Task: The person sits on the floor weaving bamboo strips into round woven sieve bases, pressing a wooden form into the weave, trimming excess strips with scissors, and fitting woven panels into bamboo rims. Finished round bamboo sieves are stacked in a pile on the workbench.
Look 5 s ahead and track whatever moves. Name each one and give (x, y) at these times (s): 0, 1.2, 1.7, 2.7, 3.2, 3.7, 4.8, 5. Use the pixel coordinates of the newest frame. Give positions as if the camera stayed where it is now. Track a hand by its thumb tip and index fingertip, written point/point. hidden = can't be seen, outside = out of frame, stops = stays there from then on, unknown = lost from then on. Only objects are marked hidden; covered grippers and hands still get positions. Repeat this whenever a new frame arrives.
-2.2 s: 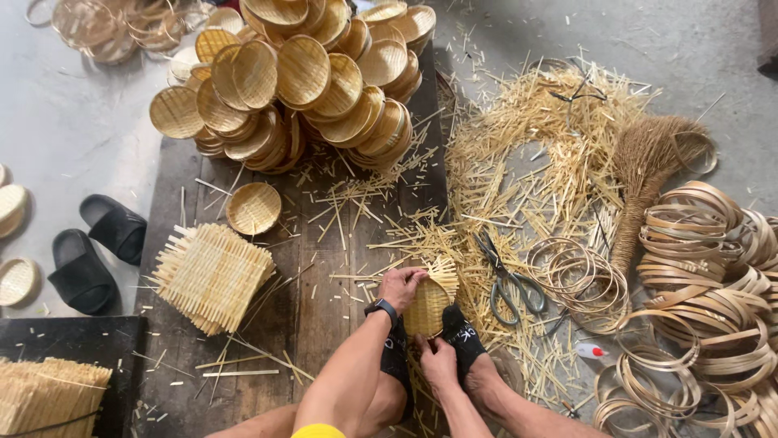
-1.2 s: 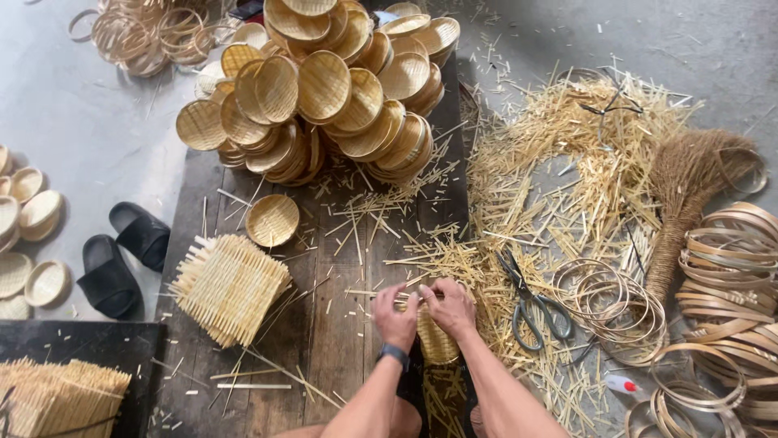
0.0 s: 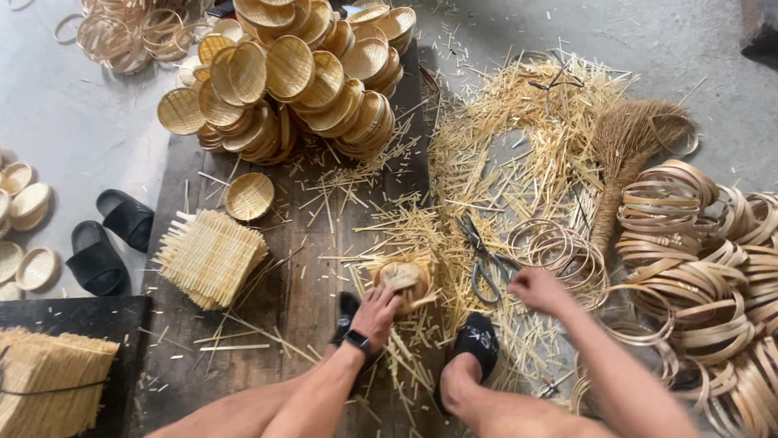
large metal scissors: (484, 257) (466, 294) (464, 289) (471, 289) (462, 287) stops
left hand: (386, 311)/(399, 298) (421, 303)/(409, 268) (417, 309)/(418, 276) (408, 303)/(409, 266) (425, 303)/(418, 273) (415, 308)/(427, 286) (411, 306)/(421, 274) (406, 307)/(424, 276)
right hand: (507, 287)/(512, 286) (466, 314)/(487, 298) (474, 305)/(493, 298) (485, 299)/(495, 292) (478, 300)/(490, 290) (467, 299)/(482, 284) (479, 298)/(487, 295) (469, 302)/(483, 286)

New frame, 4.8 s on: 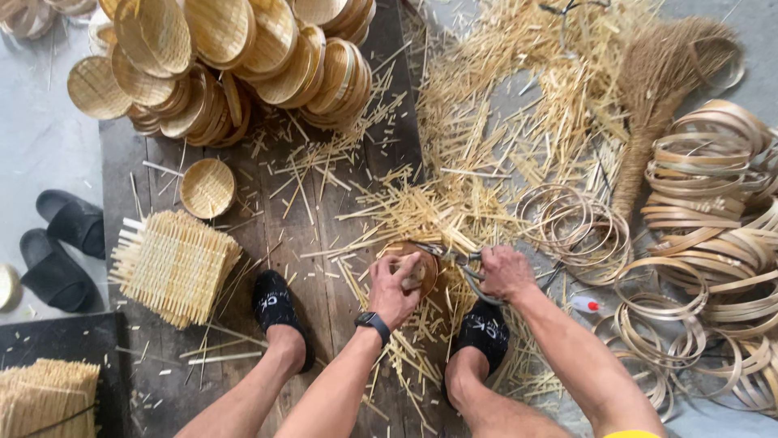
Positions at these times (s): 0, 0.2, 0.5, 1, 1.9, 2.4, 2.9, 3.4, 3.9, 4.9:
round woven bamboo sieve: (407, 270) (407, 271) (407, 271) (408, 273) (407, 273) (409, 276) (418, 288) (421, 298) (416, 287) (409, 272)
round wooden form with handle: (410, 270) (409, 271) (409, 272) (410, 273) (409, 273) (409, 279) (416, 293) (420, 299) (415, 284) (415, 275)
large metal scissors: (467, 259) (464, 258) (475, 259) (457, 259) (465, 261) (472, 264) (489, 238) stops
left hand: (409, 292)/(417, 255) (404, 292)/(421, 257) (402, 294)/(421, 260) (409, 292)/(421, 258) (416, 298)/(426, 276) (409, 301)/(416, 265) (409, 262)/(410, 258) (407, 264)/(408, 260) (393, 281)/(395, 279) (391, 289)/(389, 271)
right hand: (483, 269)/(491, 265) (472, 277)/(487, 258) (486, 270)/(497, 269) (467, 282)/(484, 259) (482, 275)/(494, 260) (494, 270)/(502, 271) (458, 275)/(462, 258) (437, 278)/(437, 275) (437, 280)/(439, 277) (442, 279)/(442, 284)

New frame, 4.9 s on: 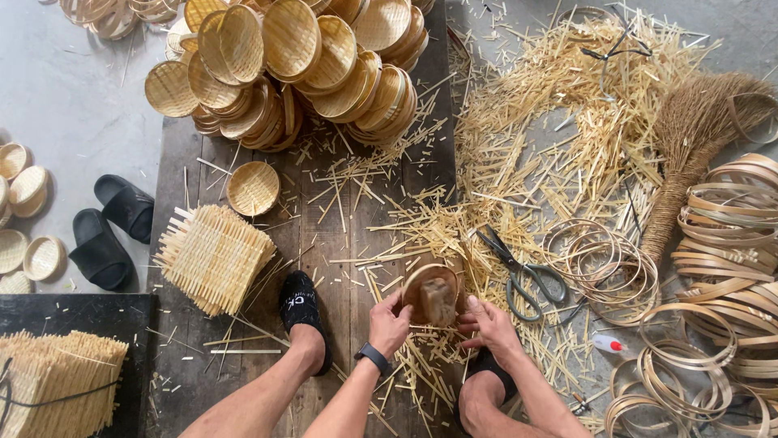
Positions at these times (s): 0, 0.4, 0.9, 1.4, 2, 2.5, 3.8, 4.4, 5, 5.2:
round woven bamboo sieve: (432, 293) (439, 295) (440, 283) (394, 275) (313, 90) (286, 43) stops
round wooden form with handle: (435, 298) (449, 303) (448, 302) (458, 323) (456, 327) (439, 299) (426, 287) (426, 287) hidden hidden
square woven bamboo panel: (215, 255) (215, 255) (215, 255) (215, 255) (215, 255) (215, 255) (215, 251) (267, 185) (433, 288) (428, 290)
left hand: (413, 308)/(412, 290) (436, 282)/(439, 281) (427, 271)/(435, 277) (363, 268)/(374, 269) (335, 176)/(336, 166) (420, 293)/(421, 292) (241, 283)/(235, 278) (269, 230)/(273, 210) (412, 312)/(396, 287) (401, 294)/(395, 288)
right hand: (465, 304)/(463, 310) (441, 312)/(456, 307) (440, 313)/(453, 310) (478, 323)/(464, 316) (471, 325)/(464, 326) (472, 294)/(453, 287) (495, 374)/(506, 372) (491, 354)/(499, 355) (452, 292)/(457, 284) (451, 292)/(455, 285)

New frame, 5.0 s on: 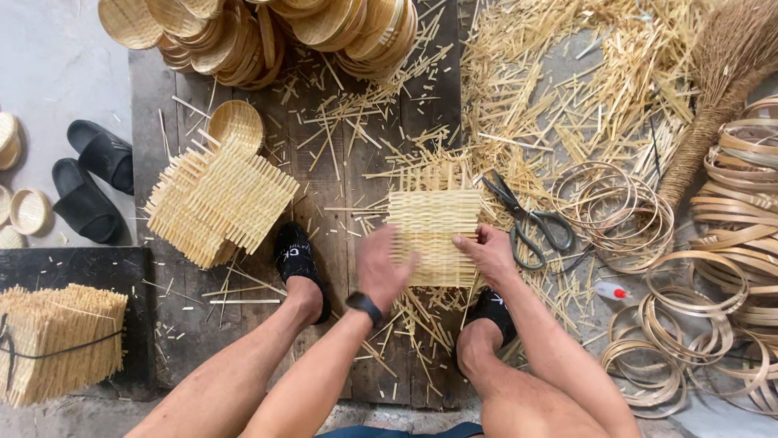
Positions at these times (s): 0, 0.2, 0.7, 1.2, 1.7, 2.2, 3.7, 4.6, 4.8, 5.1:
thin bamboo rim ring: hidden hidden hidden (621, 214) (506, 281) (480, 324) (431, 234) (432, 240) (431, 239) (429, 233)
left hand: (412, 261)/(395, 236) (400, 242)/(394, 236) (395, 249)/(381, 233) (428, 212)/(423, 199) (468, 220)/(476, 230) (441, 194)/(456, 252) (392, 193)/(394, 208) (400, 236)/(396, 228) (400, 233)/(397, 223) (401, 228)/(395, 219)
right hand: (454, 240)/(459, 231) (452, 241)/(457, 233) (527, 223)/(536, 219) (601, 227)/(599, 227) (508, 262)/(510, 231) (457, 269)/(458, 256) (470, 217)/(466, 215) (464, 237)/(467, 228) (463, 231)/(467, 223) (461, 224)/(463, 220)

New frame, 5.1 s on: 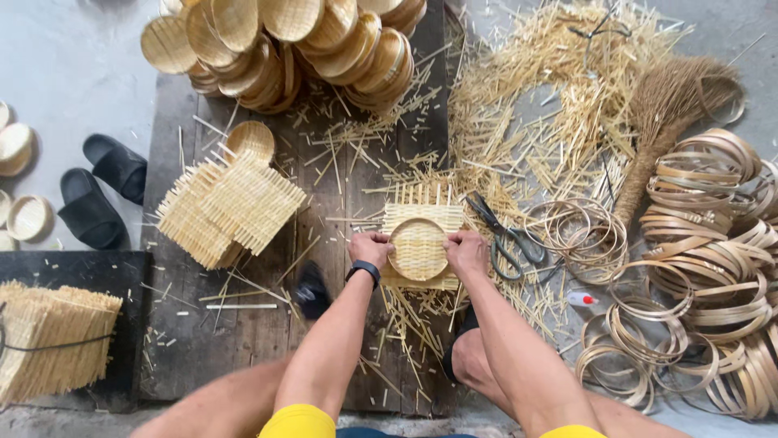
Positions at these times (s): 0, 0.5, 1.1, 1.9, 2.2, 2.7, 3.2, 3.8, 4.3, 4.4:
round wooden form with handle: hidden hidden hidden hidden hidden hidden hidden (438, 239) (416, 247) (419, 248)
square woven bamboo panel: (421, 246) (421, 246) (420, 243) (429, 244) (427, 242) (420, 244) (417, 245) (435, 221) (425, 241) (427, 238)
thin bamboo rim ring: (418, 249) (423, 249) (422, 253) (429, 256) (428, 256) (422, 256) (419, 257) (436, 223) (416, 247) (418, 248)
left hand: (393, 244)/(388, 236) (397, 241)/(391, 235) (396, 239)/(392, 235) (426, 219)/(426, 221) (428, 219)/(423, 220) (422, 215)/(409, 210) (395, 226)/(394, 239) (422, 224)/(419, 209) (411, 273)/(408, 254) (428, 276)/(412, 231)
right hand: (446, 242)/(449, 239) (449, 242)/(454, 236) (449, 244)/(455, 239) (420, 280)/(416, 296) (448, 238)/(458, 240) (422, 218)/(430, 219) (401, 217)/(412, 224) (580, 203)/(592, 201) (501, 257)/(517, 238) (500, 262)/(519, 236)

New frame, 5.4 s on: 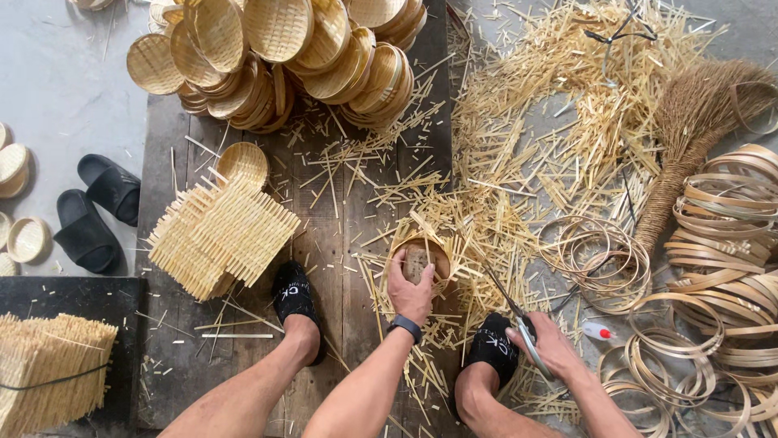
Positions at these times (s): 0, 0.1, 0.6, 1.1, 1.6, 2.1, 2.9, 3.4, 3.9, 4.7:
round wooden form with handle: (417, 262) (418, 263) (431, 269) (432, 268) (430, 273) (428, 277) (425, 282) (426, 281) (418, 280) (424, 282)
large metal scissors: (519, 316) (514, 309) (491, 303) (484, 280) (484, 275) (486, 276) (482, 275) (481, 275) (479, 276) (469, 272)
square woven bamboo panel: (421, 259) (422, 261) (432, 266) (435, 266) (432, 273) (429, 277) (425, 280) (427, 280) (418, 277) (424, 280)
thin bamboo rim ring: (419, 263) (421, 264) (432, 269) (433, 268) (432, 274) (428, 278) (424, 281) (426, 281) (417, 279) (424, 281)
left hand: (430, 266)/(401, 249) (431, 267)/(401, 252) (446, 277)/(414, 255) (443, 279)/(415, 253) (434, 288)/(419, 252) (421, 295)/(428, 256) (430, 299)/(421, 257) (421, 307)/(434, 264) (424, 304)/(432, 269) (412, 300)/(427, 272)
right hand: (509, 332)/(526, 322) (507, 330)/(526, 320) (484, 318)/(509, 314) (495, 300)/(516, 297) (510, 285)/(513, 278) (504, 283)/(512, 277) (498, 276)/(508, 272) (510, 281)/(514, 279) (504, 285)/(509, 280) (490, 288)/(503, 281)

